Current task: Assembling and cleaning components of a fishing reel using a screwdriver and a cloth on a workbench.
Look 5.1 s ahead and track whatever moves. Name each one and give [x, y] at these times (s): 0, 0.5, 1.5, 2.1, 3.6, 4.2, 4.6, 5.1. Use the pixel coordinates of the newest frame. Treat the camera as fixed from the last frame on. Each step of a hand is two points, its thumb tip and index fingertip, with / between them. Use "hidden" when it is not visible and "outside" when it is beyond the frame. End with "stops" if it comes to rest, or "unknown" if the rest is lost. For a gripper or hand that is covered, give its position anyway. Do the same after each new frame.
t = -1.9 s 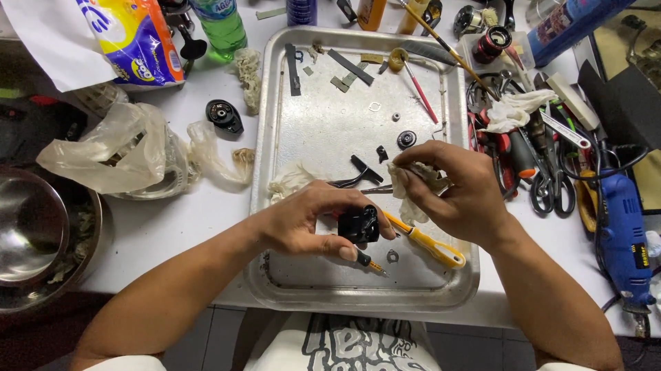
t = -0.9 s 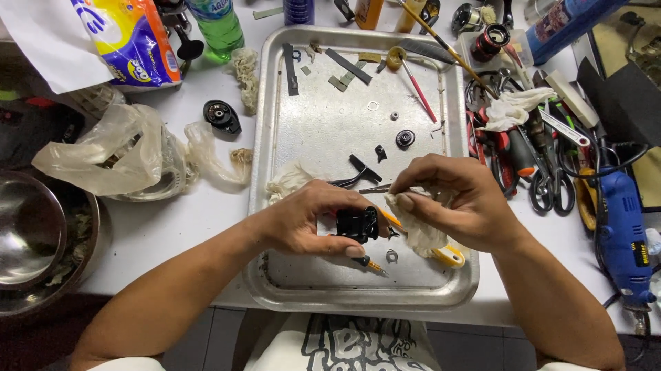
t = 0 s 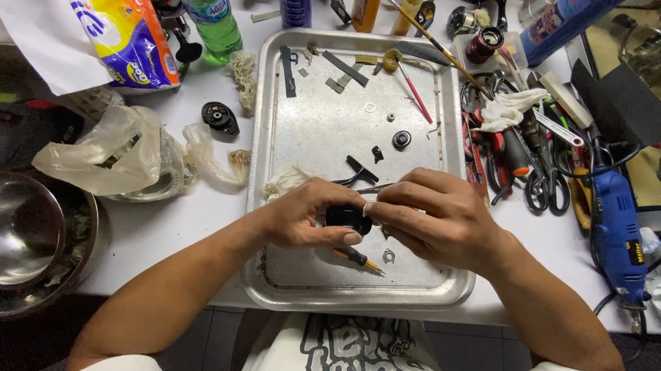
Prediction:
black fishing reel frame: [348, 218] [348, 216] [347, 206] [345, 209] [349, 203] [349, 211] [350, 207] [337, 215]
stained white cleaning cloth: [372, 211] [383, 215] [387, 189] [409, 210] [370, 206] [374, 224] [368, 214] [365, 189]
left hand: [357, 237]/[378, 216] [359, 232]/[376, 222] [359, 220]/[375, 200] [362, 224]/[381, 205] [366, 218]/[367, 190] [363, 226]/[359, 204] [358, 218]/[354, 195] [357, 229]/[362, 230]
right hand: [376, 210]/[367, 215] [378, 204]/[371, 208] [388, 181]/[378, 183] [374, 204]/[369, 198] [372, 193]/[366, 188] [375, 203]/[372, 198] [369, 199]/[365, 199] [368, 214]/[370, 216]

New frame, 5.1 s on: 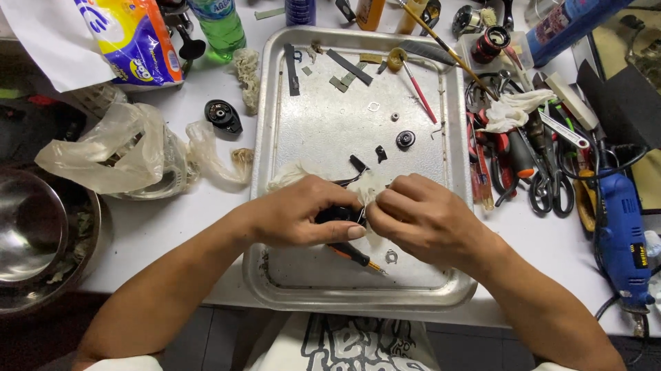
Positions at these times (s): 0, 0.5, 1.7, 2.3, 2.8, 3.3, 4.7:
black fishing reel frame: [341, 215] [360, 204] [351, 193] [347, 176] [353, 186] [348, 209] [346, 198]
stained white cleaning cloth: [370, 190] [382, 219] [390, 194] [375, 210] [368, 211] [367, 222] [360, 173]
left hand: [361, 230]/[366, 230] [366, 213]/[369, 187] [362, 219]/[368, 181] [345, 186]/[363, 164] [359, 204]/[361, 185] [367, 186]/[366, 201] [361, 173]/[360, 189]
right hand: [372, 214]/[374, 217] [374, 197]/[379, 209] [402, 178]/[403, 166] [390, 207]/[376, 195] [385, 192]/[367, 184] [373, 205]/[364, 204] [369, 195]/[362, 187]

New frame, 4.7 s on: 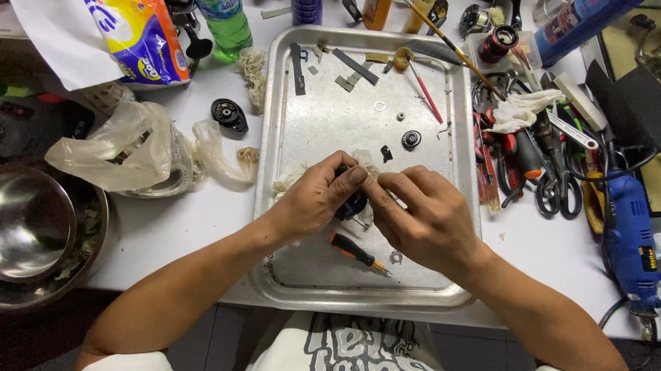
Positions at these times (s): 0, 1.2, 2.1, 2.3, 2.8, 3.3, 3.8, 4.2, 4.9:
black fishing reel frame: [351, 198] [359, 197] [360, 189] [352, 168] [360, 192] [360, 190] [362, 185] [362, 184] [367, 197]
stained white cleaning cloth: [366, 173] [387, 210] [384, 207] [395, 166] [380, 196] [380, 194] [380, 191] [380, 190] [380, 216]
left hand: [367, 173]/[366, 189] [366, 204]/[378, 183] [379, 212]/[374, 168] [362, 186]/[362, 145] [361, 193]/[376, 170] [364, 190]/[377, 171] [374, 210]/[374, 168] [368, 194]/[372, 164] [370, 204]/[381, 178]
right hand: [374, 195]/[368, 187] [376, 205]/[370, 206] [370, 192]/[376, 194] [405, 167]/[404, 159] [377, 190]/[375, 185] [383, 189]/[378, 187] [376, 190]/[371, 192] [384, 183]/[379, 185] [381, 209]/[373, 212]

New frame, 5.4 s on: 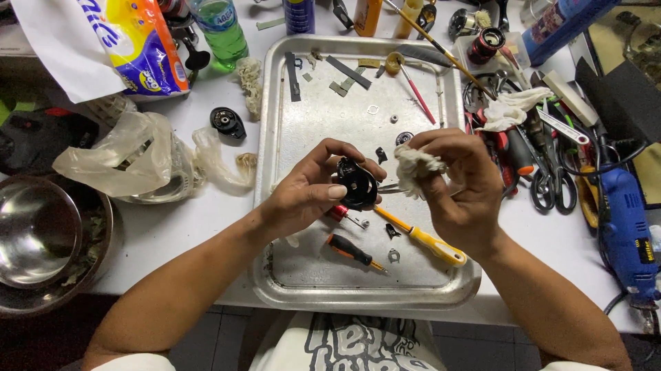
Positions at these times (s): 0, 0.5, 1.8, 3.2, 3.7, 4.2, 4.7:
black fishing reel frame: [356, 184] [351, 180] [355, 176] [347, 180] [345, 169] [338, 169] [339, 197]
stained white cleaning cloth: [415, 169] [375, 193] [375, 181] [436, 143] [372, 180] [403, 220] [386, 194]
left hand: [343, 191]/[361, 158] [353, 203]/[352, 158] [367, 200]/[366, 159] [349, 183]/[359, 157] [346, 187]/[350, 151] [354, 189]/[346, 158] [344, 227]/[361, 176]
right hand: [419, 164]/[424, 151] [379, 189]/[368, 187] [380, 201]/[365, 196] [435, 150]/[418, 134] [372, 192]/[356, 189] [386, 199]/[369, 190] [371, 185]/[363, 167]

